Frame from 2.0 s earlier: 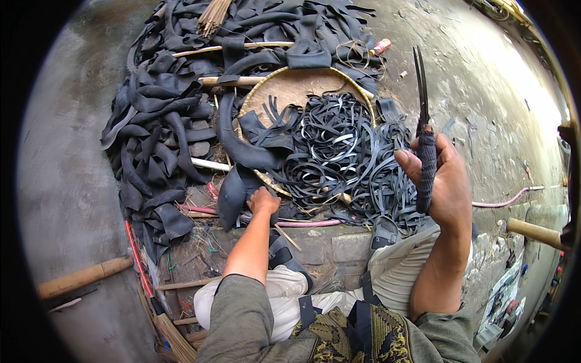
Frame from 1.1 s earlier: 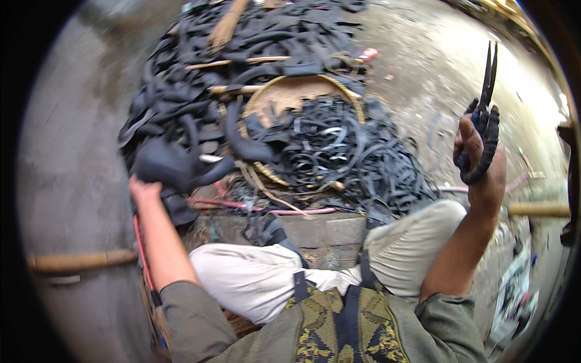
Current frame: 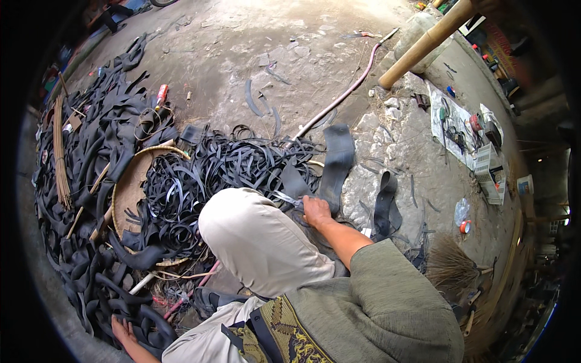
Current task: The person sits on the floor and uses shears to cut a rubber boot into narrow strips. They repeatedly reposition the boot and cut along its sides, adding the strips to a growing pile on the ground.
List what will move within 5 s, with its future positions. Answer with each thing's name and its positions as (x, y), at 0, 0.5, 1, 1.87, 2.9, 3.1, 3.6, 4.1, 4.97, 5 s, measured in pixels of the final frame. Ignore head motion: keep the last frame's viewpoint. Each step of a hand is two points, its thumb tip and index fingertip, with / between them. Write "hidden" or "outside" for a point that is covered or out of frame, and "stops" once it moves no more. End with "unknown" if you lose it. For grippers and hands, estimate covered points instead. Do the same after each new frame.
shears with wrapped handles: (299, 204) (318, 72) (59, 150) (118, 244) (139, 300) (139, 305) (136, 304) (135, 298) (131, 292) (131, 293)
wide black rubber piece: (329, 181) (301, 127) (107, 235) (123, 285) (104, 315) (103, 316) (104, 311) (104, 303) stops
left hand: (110, 313)/(113, 314) (75, 288)/(76, 276) (113, 268)/(113, 257) (108, 286)/(108, 279) (104, 318)/(96, 310) (105, 318)/(96, 311) (105, 313)/(98, 305) (106, 306)/(99, 298) (116, 305)/(105, 292) (116, 305)/(105, 292)
right hand: (304, 216)/(309, 201) (303, 97)/(311, 84) (66, 190)/(67, 168) (119, 262)/(130, 261) (145, 317)/(159, 306) (146, 324)/(162, 310) (138, 320)/(156, 309) (138, 315)/(155, 305) (134, 311)/(152, 303) (134, 311)/(152, 303)

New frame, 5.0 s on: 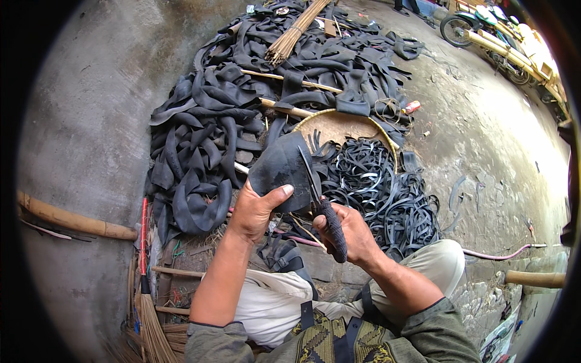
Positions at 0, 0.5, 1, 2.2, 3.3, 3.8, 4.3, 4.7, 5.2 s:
shears with wrapped handles: (321, 203) (334, 196) (332, 211) (343, 192) (330, 197) (334, 194) (327, 205) (326, 201) (333, 194)
wide black rubber piece: (281, 171) (299, 181) (291, 173) (309, 186) (298, 184) (305, 189) (294, 185) (294, 184) (305, 191)
left hand: (291, 187)/(290, 164) (268, 178)/(296, 175) (284, 172)/(292, 152) (315, 213)/(317, 186) (305, 203)/(302, 174) (314, 218)/(313, 190) (300, 190)/(302, 176) (304, 199)/(306, 183) (313, 217)/(315, 195)
right hand: (311, 218)/(314, 227) (321, 213)/(328, 223) (321, 234)/(329, 234) (327, 206)/(333, 217) (317, 215)/(324, 220) (323, 210)/(329, 220) (314, 224)/(322, 226) (313, 219)/(321, 223) (320, 210)/(325, 219)

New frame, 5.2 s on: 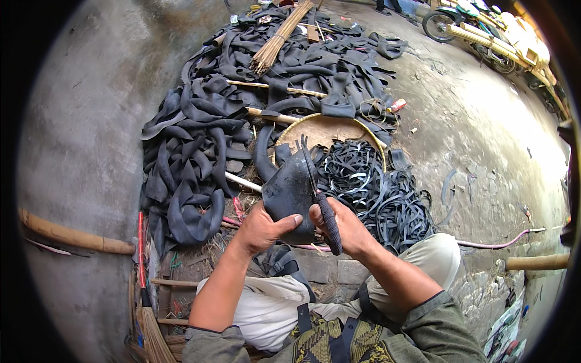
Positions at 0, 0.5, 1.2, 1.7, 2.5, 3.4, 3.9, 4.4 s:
shears with wrapped handles: (319, 195) (309, 207) (314, 199) (308, 204) (303, 213) (308, 208) (306, 208) (307, 203)
wide black rubber piece: (290, 193) (277, 190) (285, 191) (280, 189) (275, 191) (281, 193) (272, 184) (275, 181)
left hand: (300, 218)/(301, 198) (278, 190)/(279, 174) (293, 212)/(295, 193) (284, 199)/(283, 179) (272, 187)/(276, 173) (275, 191)/(279, 176) (279, 193)/(277, 172) (282, 195)/(274, 168)
right hand: (306, 211)/(313, 220) (300, 226)/(307, 233) (302, 217)/(313, 221) (298, 224)/(312, 224) (294, 235)/(311, 232) (295, 232)/(316, 228) (293, 232)/(317, 221) (294, 231)/(322, 213)

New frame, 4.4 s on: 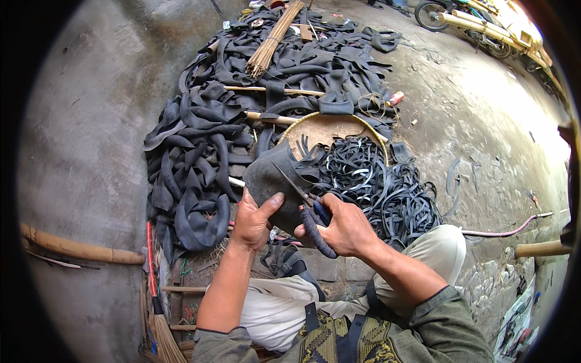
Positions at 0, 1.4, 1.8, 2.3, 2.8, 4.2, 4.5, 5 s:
shears with wrapped handles: (308, 202) (303, 199) (311, 192) (325, 174) (313, 194) (379, 148) (345, 175) (313, 211)
wide black rubber piece: (274, 183) (272, 180) (289, 192) (294, 201) (281, 187) (321, 201) (274, 185) (228, 175)
left hand: (282, 197)/(273, 171) (277, 192)/(264, 167) (289, 199)/(277, 173) (296, 206)/(287, 180) (260, 169)/(260, 158) (322, 213)/(331, 190) (272, 177)/(276, 158) (232, 170)/(227, 155)
right hand: (295, 231)/(323, 212) (294, 231)/(323, 210) (299, 218)/(328, 209) (316, 190)/(329, 196) (306, 215)/(314, 199) (378, 149)/(364, 156) (336, 193)/(339, 194) (309, 240)/(315, 231)

